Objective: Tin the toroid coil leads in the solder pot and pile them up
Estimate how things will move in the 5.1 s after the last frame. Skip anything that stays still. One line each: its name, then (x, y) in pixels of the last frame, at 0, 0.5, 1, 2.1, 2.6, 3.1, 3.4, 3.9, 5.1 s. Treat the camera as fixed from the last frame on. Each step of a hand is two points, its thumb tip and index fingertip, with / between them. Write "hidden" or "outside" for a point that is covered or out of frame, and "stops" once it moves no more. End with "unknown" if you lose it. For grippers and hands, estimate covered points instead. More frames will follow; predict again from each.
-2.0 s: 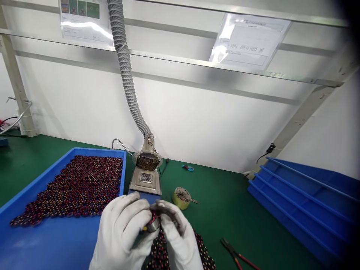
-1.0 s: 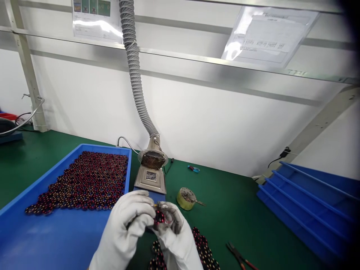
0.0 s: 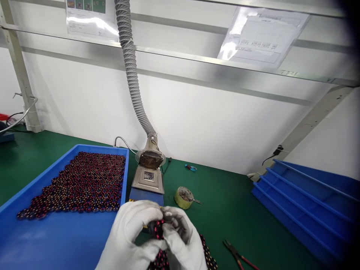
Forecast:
toroid coil with red windings: (158, 229) (171, 251) (163, 239) (162, 247) (161, 248) (155, 231) (156, 233) (160, 236) (157, 223)
left hand: (159, 230)/(161, 217) (169, 260)/(172, 234) (167, 246)/(163, 228) (171, 259)/(169, 229) (162, 252)/(164, 225) (154, 239)/(160, 215) (154, 234)/(160, 217) (164, 249)/(167, 235) (162, 231)/(161, 214)
right hand: (166, 221)/(165, 214) (174, 224)/(173, 225) (190, 220)/(175, 213) unknown

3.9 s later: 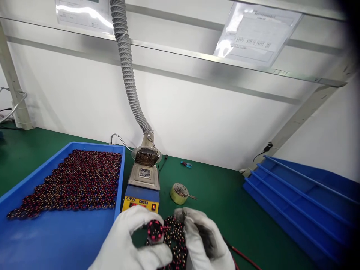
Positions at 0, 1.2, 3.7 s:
toroid coil with red windings: (155, 231) (152, 219) (155, 223)
left hand: (159, 244)/(161, 230) (156, 226)/(156, 210) (135, 210)/(136, 204)
right hand: (185, 219)/(183, 216) (159, 214)/(151, 207) (158, 236)/(161, 233)

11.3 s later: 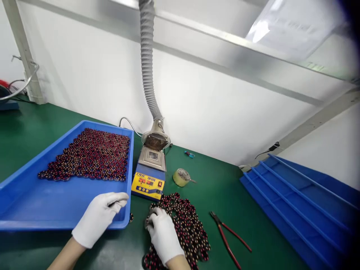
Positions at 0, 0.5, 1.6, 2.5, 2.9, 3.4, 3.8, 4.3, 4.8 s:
toroid coil with copper windings: (150, 223) (174, 183) (168, 192) (167, 194) (167, 190) (170, 193) (165, 184) (165, 183) (162, 182)
left hand: (122, 201)/(129, 199) (162, 189)/(175, 176) (166, 200)/(172, 189) (160, 200)/(170, 193) (165, 196)/(171, 187) (168, 197)/(173, 192) (161, 184)/(168, 177) (162, 190)/(169, 179) (156, 177)/(158, 170)
right hand: (152, 223)/(148, 223) (169, 184)/(172, 173) (176, 193)/(174, 188) (172, 192)/(170, 190) (189, 187)/(179, 175) (187, 181)/(181, 182) (168, 183)/(164, 173) (165, 183)/(162, 177) (165, 185)/(161, 176)

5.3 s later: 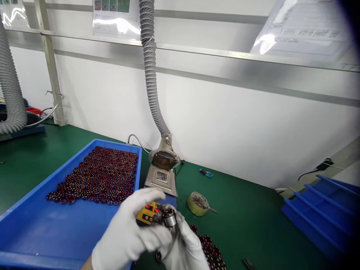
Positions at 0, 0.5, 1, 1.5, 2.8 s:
toroid coil with copper windings: (169, 218) (163, 225) (164, 227) (166, 225) (171, 214)
left hand: (158, 222)/(162, 198) (151, 206)/(153, 212) (152, 221)/(157, 216) (157, 226)/(164, 226) (147, 211)/(151, 212)
right hand: (181, 219)/(168, 210) (168, 224)/(163, 211) (167, 215)/(162, 210) (173, 212)/(167, 209) (167, 220)/(176, 212)

